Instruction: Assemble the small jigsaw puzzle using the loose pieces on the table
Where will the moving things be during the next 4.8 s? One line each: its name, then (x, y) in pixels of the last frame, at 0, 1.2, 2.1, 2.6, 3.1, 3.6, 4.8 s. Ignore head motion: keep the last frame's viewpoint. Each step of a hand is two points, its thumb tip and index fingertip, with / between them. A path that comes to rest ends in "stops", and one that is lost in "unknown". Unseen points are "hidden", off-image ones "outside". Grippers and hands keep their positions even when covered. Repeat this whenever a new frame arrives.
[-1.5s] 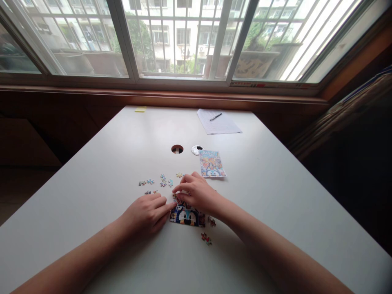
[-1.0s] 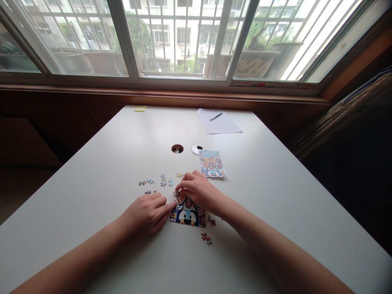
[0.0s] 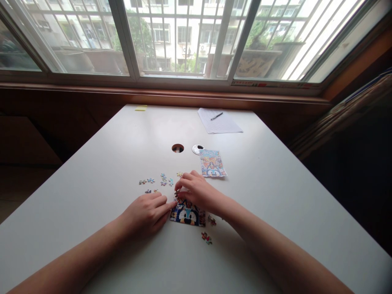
dark multicolored jigsaw piece: (177, 194) (193, 168) (184, 181) (182, 187) (175, 192) (173, 193) (171, 193)
left hand: (169, 211)/(175, 206) (162, 203)/(172, 200) (166, 209)/(178, 206) (169, 212)/(179, 209) (166, 197)/(171, 195) (166, 195)/(169, 195) (165, 194)/(167, 195)
right hand: (180, 194)/(177, 192) (195, 171)/(194, 167) (188, 182)/(183, 178) (185, 186)/(183, 186) (178, 191)/(179, 191) (182, 180)/(183, 184) (204, 219)/(199, 195)

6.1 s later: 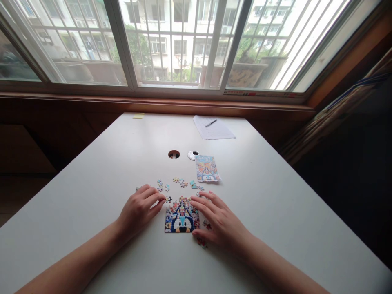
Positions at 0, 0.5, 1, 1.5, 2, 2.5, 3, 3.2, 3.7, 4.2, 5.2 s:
left hand: (162, 200)/(165, 201) (163, 199)/(165, 201) (164, 199)/(165, 201) (164, 198)/(165, 201) (163, 199)/(165, 201) (164, 200)/(164, 202) (164, 199)/(168, 199) (162, 201)/(172, 199) (167, 196)/(175, 201) (166, 196)/(171, 203) (167, 196)/(167, 198)

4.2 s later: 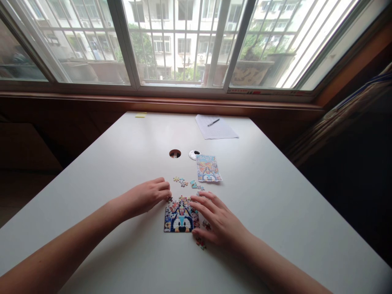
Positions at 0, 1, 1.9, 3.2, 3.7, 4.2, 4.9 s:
left hand: (165, 195)/(170, 202) (166, 195)/(166, 197) (167, 195)/(166, 198) (137, 174)/(140, 173) stops
right hand: (196, 229)/(189, 204) (197, 229)/(189, 204) (197, 229)/(189, 204) (222, 188)/(217, 187) stops

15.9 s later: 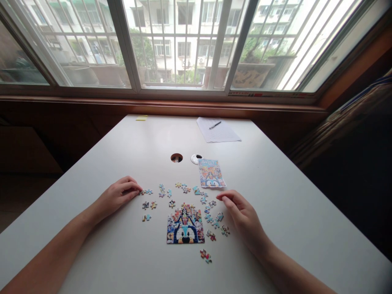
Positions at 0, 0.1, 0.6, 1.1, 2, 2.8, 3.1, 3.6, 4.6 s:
right hand: (225, 197)/(219, 200) (225, 197)/(219, 200) (224, 197)/(219, 199) (225, 197)/(219, 200) (224, 197)/(219, 200) (225, 197)/(220, 199) (225, 198)/(220, 201) (225, 199)/(220, 201) (219, 238)/(219, 238)

